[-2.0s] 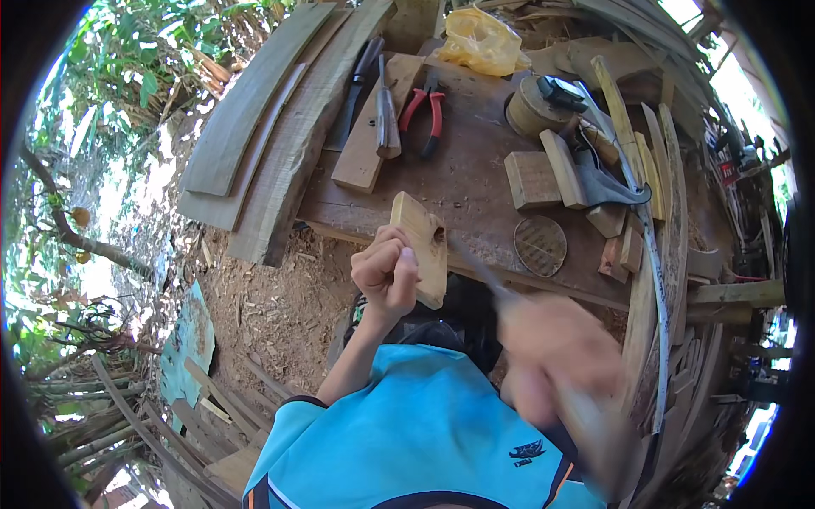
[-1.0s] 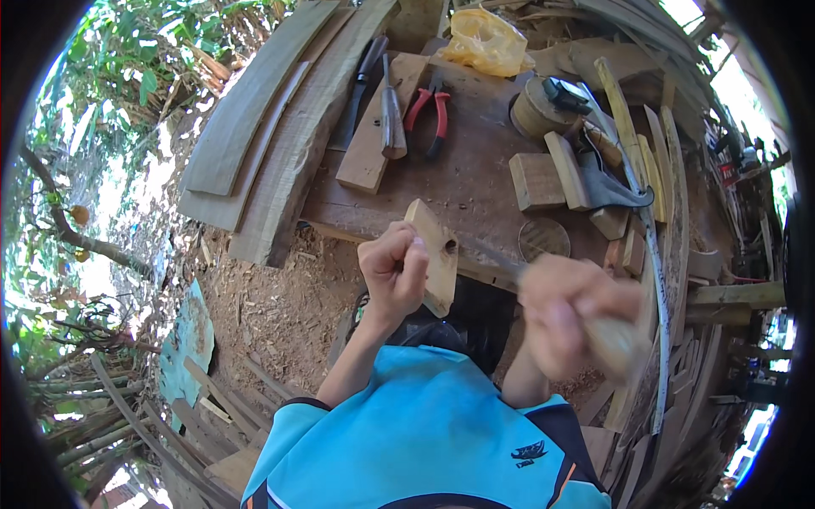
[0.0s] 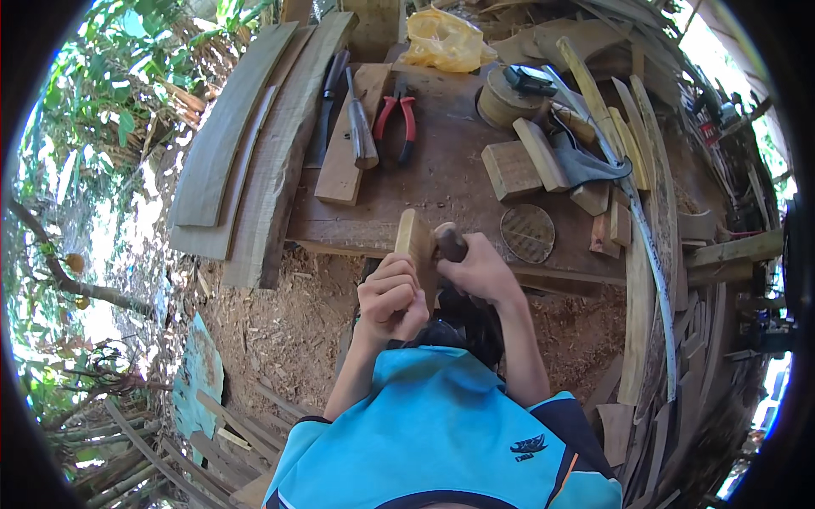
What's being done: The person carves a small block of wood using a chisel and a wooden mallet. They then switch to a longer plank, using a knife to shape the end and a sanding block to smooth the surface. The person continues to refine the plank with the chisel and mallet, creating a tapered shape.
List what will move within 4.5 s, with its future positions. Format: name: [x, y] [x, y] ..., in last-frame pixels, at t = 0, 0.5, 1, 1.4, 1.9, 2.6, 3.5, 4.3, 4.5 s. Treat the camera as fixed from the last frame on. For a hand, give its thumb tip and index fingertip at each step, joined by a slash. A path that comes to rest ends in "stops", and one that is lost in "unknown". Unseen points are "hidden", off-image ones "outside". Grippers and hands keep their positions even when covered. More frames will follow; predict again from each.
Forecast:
pale wooden block with a hole: [415, 248] [412, 254] [419, 242] [429, 218] [428, 221] [423, 224] [415, 218] [419, 222] [421, 223]
wooden-handled file: [450, 243] [476, 89] [492, 130] stops
round sanding disc: [527, 233] [527, 233] [527, 237] [473, 223] [455, 231] [439, 219] [441, 200] [435, 208] [448, 201]
left hand: [416, 290]/[399, 305] [367, 256]/[374, 281] [386, 248]/[390, 268] [435, 253]/[415, 200] [434, 273]/[413, 188] [432, 273]/[411, 190] [422, 267]/[405, 184] unknown
right hand: [442, 260]/[450, 260] [461, 90]/[478, 71] [508, 268]/[514, 227] [487, 228]/[465, 209] [469, 216]/[453, 209] [451, 231]/[437, 227] [441, 216]/[429, 205] [441, 227]/[428, 210] [451, 211]/[440, 197]

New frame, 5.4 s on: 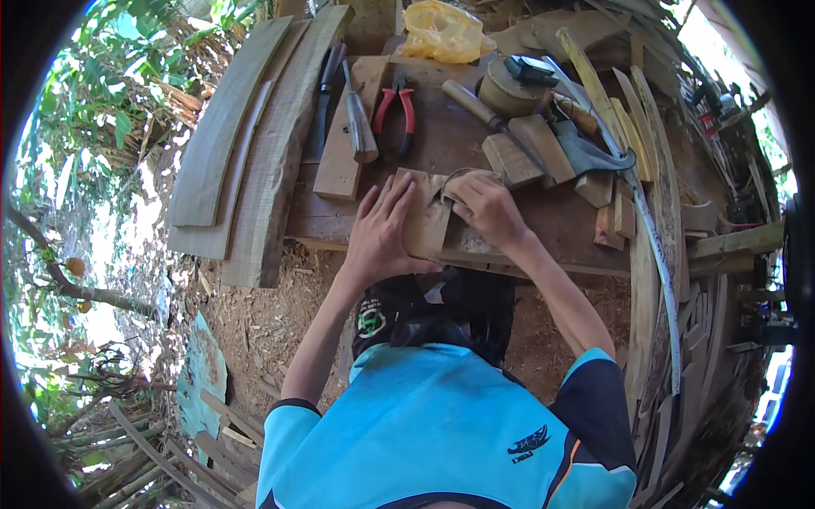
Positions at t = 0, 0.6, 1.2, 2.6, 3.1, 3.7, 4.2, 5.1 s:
pale wooden block with a hole: [423, 214] [422, 210] [420, 186] [417, 258] [369, 248] [370, 254] [362, 228] [408, 200]
round sanding disc: [456, 186] [490, 206] [548, 227] stops
grey cloth: [587, 151] [587, 151] [587, 156] [457, 233] [504, 203] [407, 242] [398, 278] [401, 261]
left hand: [432, 272]/[413, 185] [432, 255]/[393, 182] [419, 199]/[411, 173] [436, 304]/[402, 206] [307, 235]/[342, 182] [360, 263]/[365, 199] [286, 244]/[329, 175] [360, 257]/[385, 184]
right hand: [456, 203]/[452, 192] [486, 220]/[484, 202] [588, 168]/[597, 149] [440, 282]/[452, 224] [510, 234]/[526, 186] [418, 280]/[410, 223] [402, 334]/[402, 282] [419, 318]/[402, 246]

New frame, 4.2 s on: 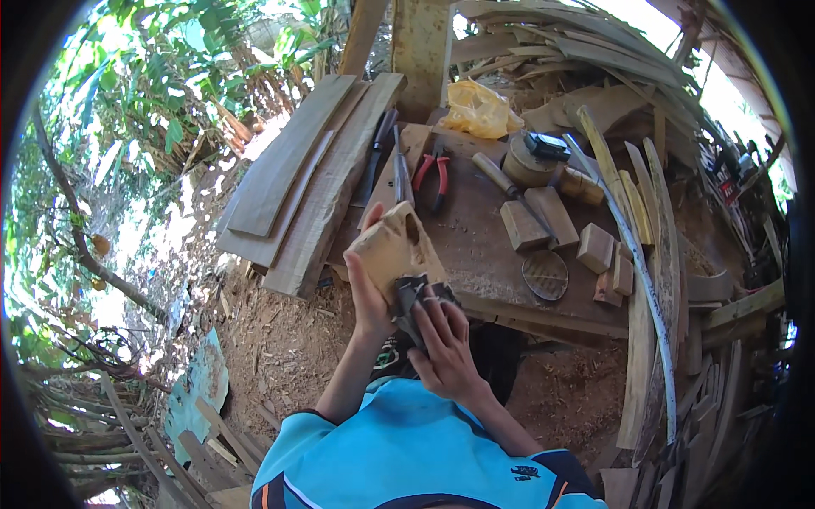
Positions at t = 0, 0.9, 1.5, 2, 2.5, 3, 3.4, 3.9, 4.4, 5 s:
pale wooden block with a hole: [396, 252] [434, 232] [421, 296] [476, 267] [376, 256] [398, 242] [400, 313] [341, 224] [332, 267] [300, 303]
grey cloth: [418, 303] [416, 280] [451, 224] [521, 239] [414, 254] [357, 288] [448, 249] [364, 269] [378, 339] [493, 209]
left hand: [337, 250]/[376, 209] [393, 266]/[418, 222] [424, 283]/[427, 245] [461, 244]/[469, 221] [361, 227]/[412, 201] [353, 242]/[396, 183] [376, 234]/[383, 197] [305, 246]/[339, 196] [272, 274]/[293, 222] [235, 310]/[259, 254]
right hand: [414, 351]/[421, 305] [431, 323]/[425, 265] [464, 259]/[478, 199] [528, 262]/[527, 238] [402, 327]/[399, 269] [372, 357]/[359, 300] [452, 291]/[480, 236] [382, 316]/[386, 265] [428, 323]/[401, 302] [488, 246]/[476, 222]

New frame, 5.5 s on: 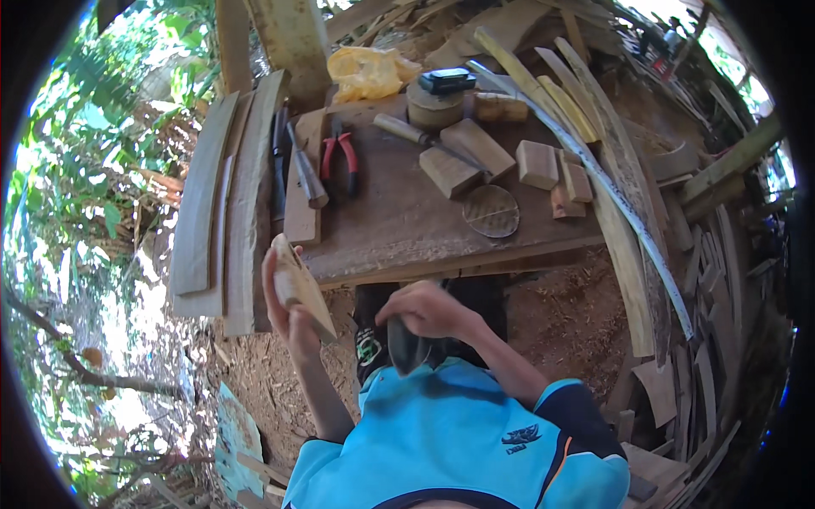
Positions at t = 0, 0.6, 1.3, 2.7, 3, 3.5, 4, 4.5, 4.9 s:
pale wooden block with a hole: [301, 288] [332, 284] [531, 142] [466, 147] [474, 146] [474, 146] [495, 161] stops
wooden-handled file: [423, 139] [423, 139] [408, 126] [382, 135] [394, 147] stops
grey cloth: [410, 344] [407, 237] [496, 222] [496, 222] [496, 222] [496, 222] [471, 221] [491, 227] [491, 227]
thick brown wooden block: [450, 171] [450, 171] hidden [423, 171] [430, 161] [443, 155] [476, 126] [490, 132] [483, 129]
left hand: [290, 318]/[266, 249] [272, 275]/[311, 227] [472, 160]/[460, 140] [401, 177]/[385, 155] [429, 189]/[410, 139] [441, 182]/[439, 128] [476, 156]/[470, 97] [481, 159]/[488, 108] [474, 157]/[482, 108]
right hand: [414, 308]/[381, 312] [440, 226]/[428, 212] [535, 156]/[542, 142] [448, 181]/[481, 132] [450, 181]/[492, 133] [478, 192]/[489, 137] [464, 221]/[464, 205] [535, 174]/[542, 129] [530, 173]/[545, 127]

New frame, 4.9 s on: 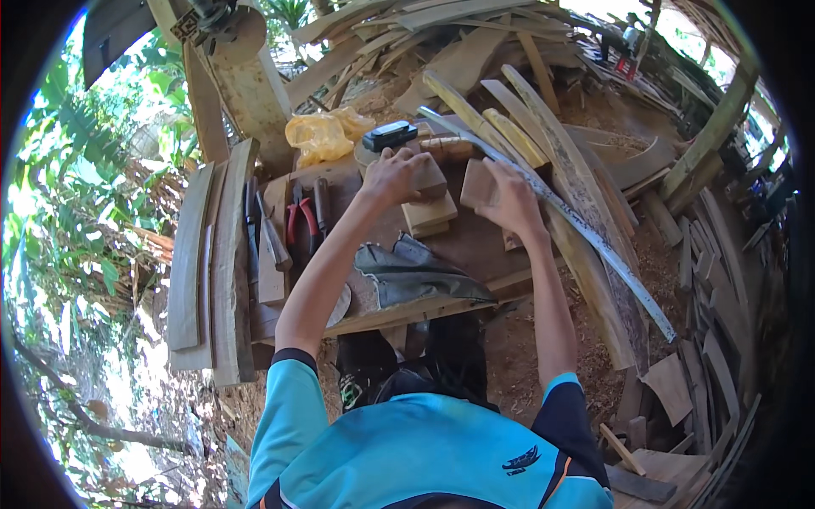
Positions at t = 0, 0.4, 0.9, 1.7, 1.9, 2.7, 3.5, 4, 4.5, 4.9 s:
pale wooden block with a hole: [430, 209] [430, 209] [443, 191] [455, 193] [447, 194] stops
grey cloth: [414, 274] [414, 274] [414, 274] [414, 274] [414, 274] [445, 273] stops
thick brown wooden block: [425, 177] [428, 189] [441, 177] [450, 173] [443, 172] stops
flat rectangular wooden block: [432, 229] [432, 229] [448, 220] [458, 213] [450, 213] stops
small square wooden block: [480, 186] [431, 162] [439, 156] [451, 149] [443, 149] stops
narrow wooden block: [526, 210] [526, 210] [526, 210] [490, 180] [483, 177] stops
reddish wooden offcut: [512, 239] [512, 239] [512, 239] [490, 207] [483, 206] [490, 202] stops
long plank with a pointed end: [514, 111] [514, 111] [514, 111] [514, 111] [514, 111] [514, 111] [514, 111] [514, 111] [586, 182] [584, 182]
long bark-edged wood strip: [577, 172] [577, 172] [577, 172] [577, 172] [577, 172] [585, 192] [600, 180] [604, 178] [480, 180] [480, 180]
left hand: [423, 205]/[425, 156] [387, 170]/[386, 170] [421, 169]/[408, 164] [445, 199]/[426, 167] [427, 195]/[419, 173] [434, 282]/[428, 251] [430, 283]/[426, 253] unknown
right hand: [478, 210]/[485, 162] [430, 183]/[427, 132] [454, 176]/[451, 167] [480, 212]/[489, 177] [482, 215]/[492, 182] [591, 244]/[608, 221] [620, 231]/[629, 207] [603, 235]/[617, 210] [609, 234]/[613, 224] [614, 227]/[615, 225]

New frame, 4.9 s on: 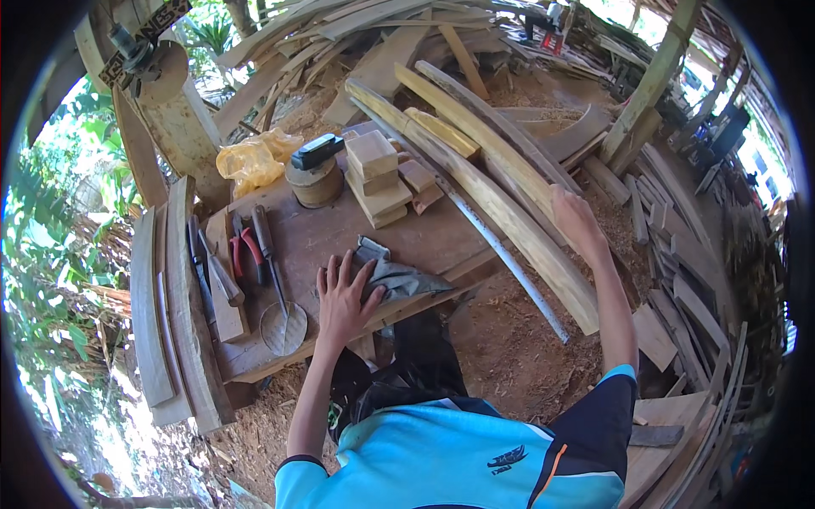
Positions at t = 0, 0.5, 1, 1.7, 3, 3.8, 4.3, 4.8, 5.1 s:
round sanding disc: [283, 328] [283, 328] [283, 328] hidden [326, 302] [378, 271] [346, 310] [377, 287] [419, 225]
grey cloth: [400, 277] [386, 290] [352, 471] [324, 326] [293, 236] stops
long plank with a pointed end: [516, 163] [558, 196] [230, 333] [245, 351] [258, 336] [305, 313] [310, 322] [316, 318] [326, 307]
left hand: [380, 290]/[370, 263] [354, 323]/[364, 319] [305, 463]/[323, 452] [302, 359]/[309, 344] [199, 351]/[195, 346] [221, 346]/[213, 342] [229, 350]/[219, 345] stops
right hand: [557, 200]/[557, 198] [580, 231]/[562, 244] [355, 277]/[374, 276] [295, 288]/[289, 277] [329, 309]/[316, 263] [357, 267]/[370, 227] [361, 283]/[357, 250] [392, 272]/[395, 237] [395, 256]/[398, 224]

